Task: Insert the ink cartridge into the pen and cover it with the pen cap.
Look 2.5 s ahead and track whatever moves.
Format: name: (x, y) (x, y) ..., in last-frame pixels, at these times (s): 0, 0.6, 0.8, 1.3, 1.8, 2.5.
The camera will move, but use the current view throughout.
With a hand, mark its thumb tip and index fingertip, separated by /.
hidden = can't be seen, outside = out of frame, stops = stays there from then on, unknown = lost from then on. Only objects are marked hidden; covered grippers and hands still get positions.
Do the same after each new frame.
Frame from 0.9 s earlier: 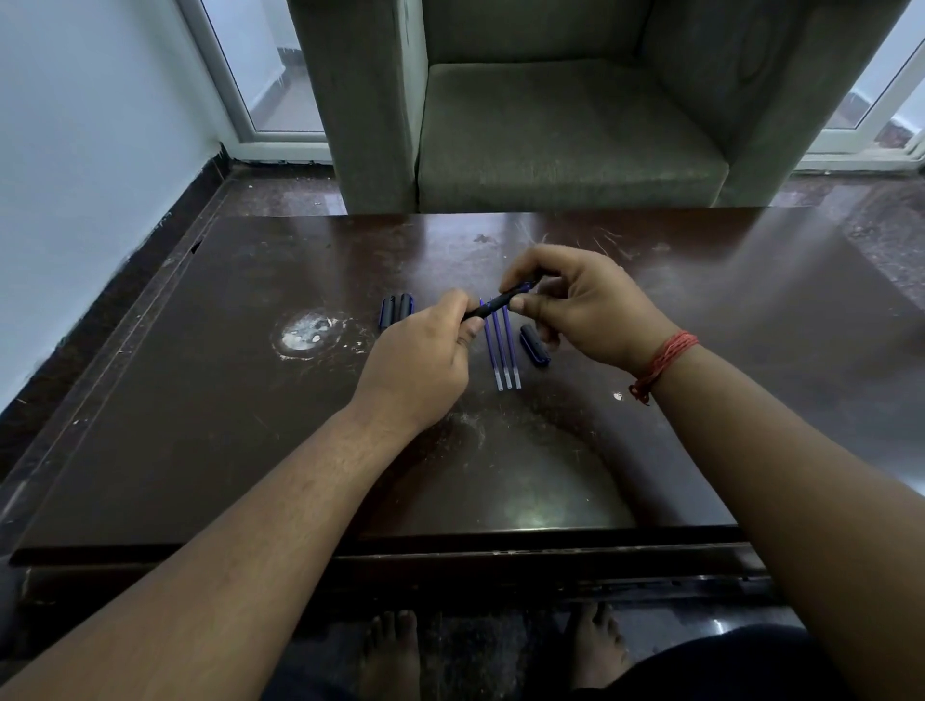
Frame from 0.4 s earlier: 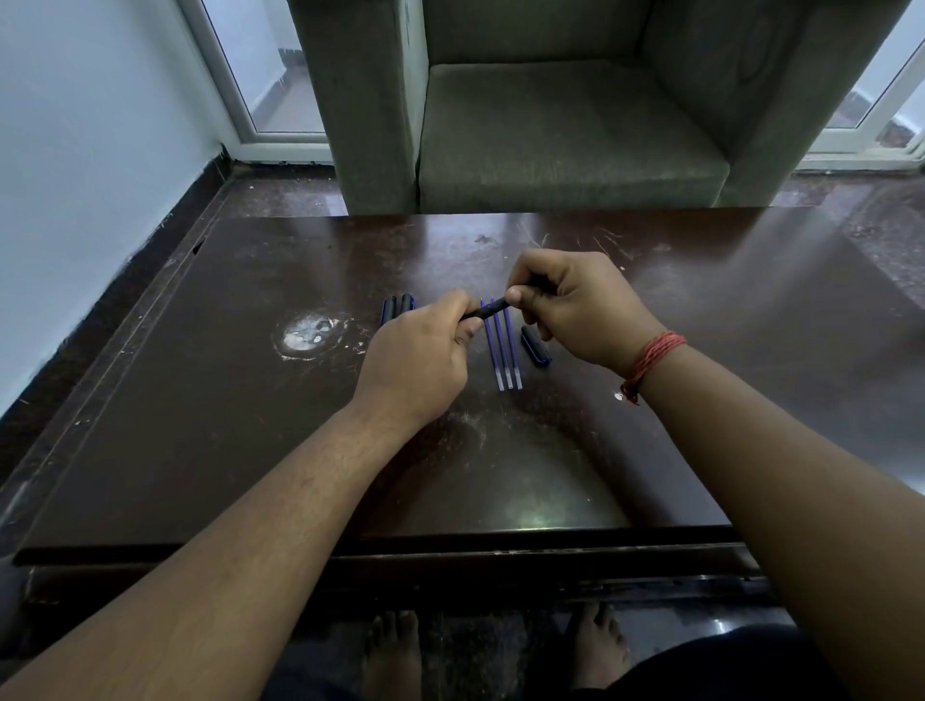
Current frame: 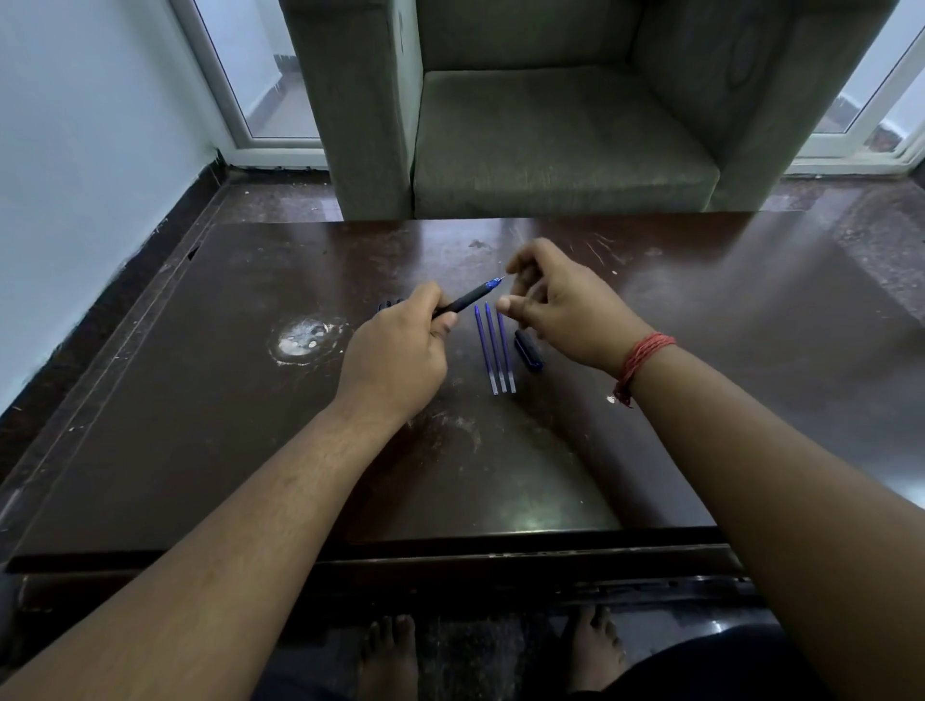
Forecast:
black pen with blue tip: (452, 306) (441, 313) (445, 314) (457, 318) (454, 313) (427, 328)
black pen cap: (528, 351) (536, 320) (524, 276) (521, 284) (489, 281) (431, 303)
left hand: (449, 310)/(445, 317) (439, 314)/(436, 320) (441, 315)/(438, 321) (455, 318)/(453, 324) (457, 312)/(456, 325) (434, 325)/(419, 333)
right hand: (498, 299)/(509, 282) (538, 323)/(545, 316) (538, 273)/(530, 270) (531, 277)/(511, 277) (497, 274)/(508, 264) (521, 276)/(515, 259)

